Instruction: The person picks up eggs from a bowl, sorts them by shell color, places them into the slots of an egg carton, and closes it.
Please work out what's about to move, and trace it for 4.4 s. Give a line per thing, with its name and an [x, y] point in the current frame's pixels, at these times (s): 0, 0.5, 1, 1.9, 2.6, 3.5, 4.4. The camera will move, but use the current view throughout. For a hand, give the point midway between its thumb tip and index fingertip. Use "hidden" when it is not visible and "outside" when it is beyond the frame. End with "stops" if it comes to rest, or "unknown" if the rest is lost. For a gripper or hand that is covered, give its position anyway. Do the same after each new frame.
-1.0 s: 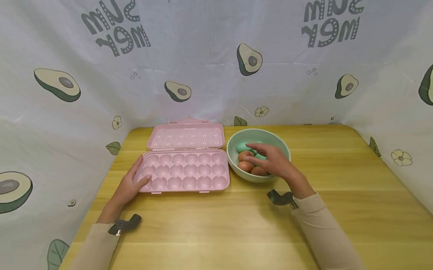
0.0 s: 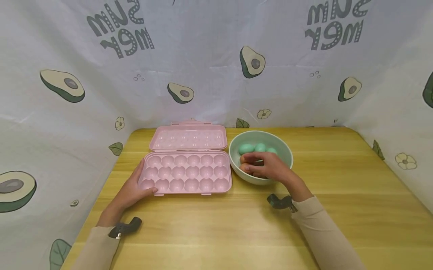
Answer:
brown egg: [246, 167] [245, 167] [245, 167] [243, 165] [242, 161] [242, 154] [233, 153]
right hand: [252, 164] [252, 167] [250, 168] [248, 166] [248, 160] [250, 151] [243, 150]

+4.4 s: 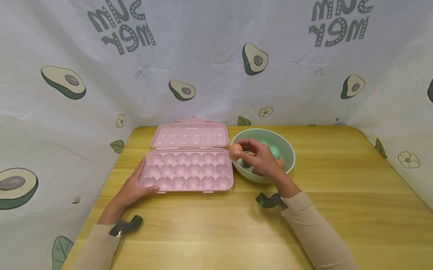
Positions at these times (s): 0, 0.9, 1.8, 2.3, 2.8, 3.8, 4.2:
brown egg: [235, 151] [227, 157] [226, 162] [226, 164] [222, 168] stops
right hand: [245, 149] [234, 155] [233, 160] [233, 161] [233, 166] [232, 163] [237, 157]

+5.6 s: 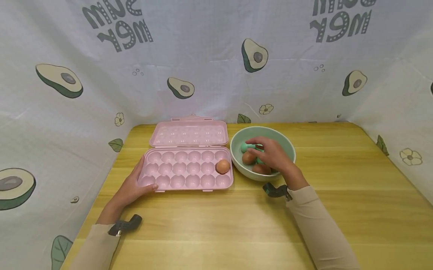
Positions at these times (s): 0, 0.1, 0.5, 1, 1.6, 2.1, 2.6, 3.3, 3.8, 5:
right hand: [256, 147] [256, 148] [255, 152] [253, 155] [253, 156] [253, 159] [253, 160] [253, 158] [253, 157] [252, 153]

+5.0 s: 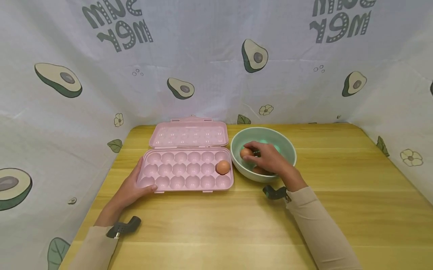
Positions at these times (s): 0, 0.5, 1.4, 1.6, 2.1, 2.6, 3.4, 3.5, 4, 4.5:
brown egg: [246, 154] [246, 152] [246, 150] [245, 149] [242, 148] [236, 146] [225, 146] [224, 146] [218, 148] [212, 151]
right hand: [252, 154] [253, 151] [253, 147] [252, 146] [249, 145] [244, 144] [232, 143] [230, 144] [224, 145] [219, 149]

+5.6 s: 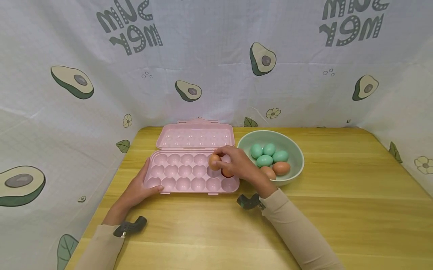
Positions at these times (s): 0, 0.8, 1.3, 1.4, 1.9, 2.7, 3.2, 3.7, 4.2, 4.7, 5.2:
right hand: [220, 160] [219, 166] [220, 167] [220, 166] [219, 166] [224, 158] [236, 151] [256, 151] [266, 156] [272, 159] [274, 164]

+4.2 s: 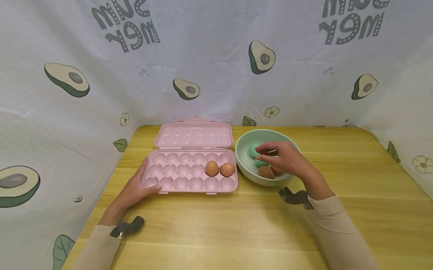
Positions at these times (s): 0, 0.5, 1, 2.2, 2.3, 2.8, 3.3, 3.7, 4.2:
right hand: [265, 156] [271, 158] [273, 164] [269, 173] stops

